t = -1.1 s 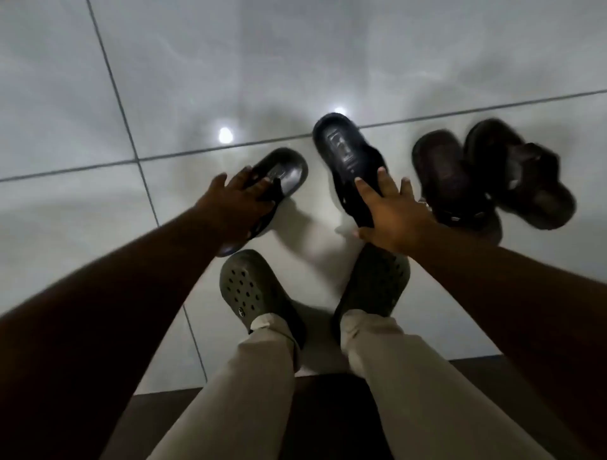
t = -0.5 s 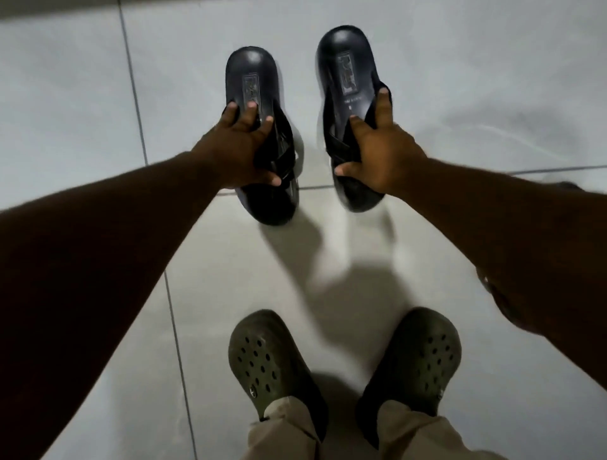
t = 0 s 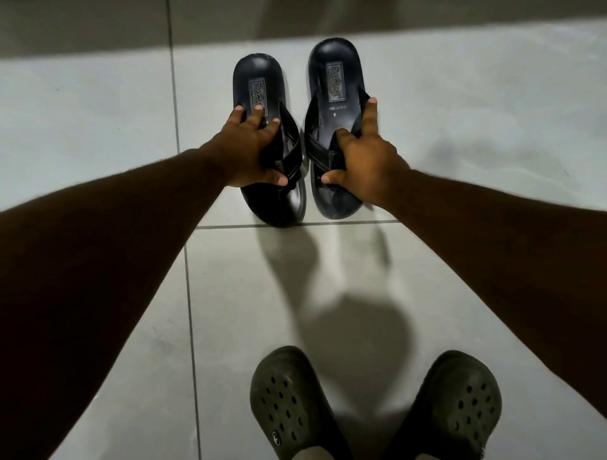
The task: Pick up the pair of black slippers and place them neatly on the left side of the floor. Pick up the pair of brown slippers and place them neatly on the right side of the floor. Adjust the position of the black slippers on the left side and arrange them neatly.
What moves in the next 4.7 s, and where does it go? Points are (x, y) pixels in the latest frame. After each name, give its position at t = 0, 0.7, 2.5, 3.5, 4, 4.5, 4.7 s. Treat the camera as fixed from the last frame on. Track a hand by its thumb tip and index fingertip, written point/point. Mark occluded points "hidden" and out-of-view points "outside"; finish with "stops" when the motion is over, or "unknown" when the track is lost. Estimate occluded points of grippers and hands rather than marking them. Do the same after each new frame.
black flip-flop slipper: (268, 140) (240, 149) (240, 149) (240, 149) (232, 151) (127, 156) (91, 150)
black flip-flop slipper: (336, 128) (302, 139) (302, 139) (302, 139) (302, 139) (182, 157) (148, 152)
brown flip-flop slipper: (600, 347) (600, 347) (532, 182) (548, 131) (554, 137) stops
brown flip-flop slipper: (606, 271) (606, 271) (587, 177) outside hidden hidden hidden
left hand: (284, 182)/(275, 117) (273, 201)/(259, 119) (555, 226)/(552, 160) (527, 169)/(501, 86) (252, 199)/(236, 131) (137, 199)/(126, 134) (98, 196)/(89, 132)
right hand: (323, 176)/(339, 130) (310, 205)/(351, 130) outside outside (323, 187)/(319, 123) (191, 180)/(185, 149) (162, 183)/(150, 146)

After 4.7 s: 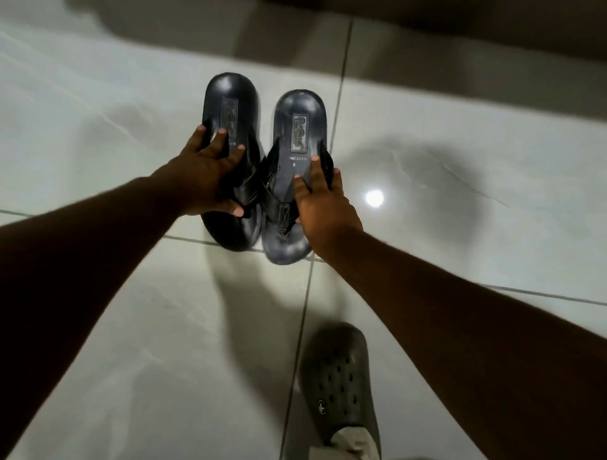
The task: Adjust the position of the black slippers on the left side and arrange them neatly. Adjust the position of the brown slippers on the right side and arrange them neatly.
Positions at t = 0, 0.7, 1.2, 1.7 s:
black flip-flop slipper: (231, 161) (214, 163) (214, 163) hidden
black flip-flop slipper: (295, 176) (281, 177) stops
left hand: (241, 214)/(238, 144) (259, 217)/(241, 131) outside outside
right hand: (306, 213)/(300, 172) (318, 216)/(313, 149) outside outside

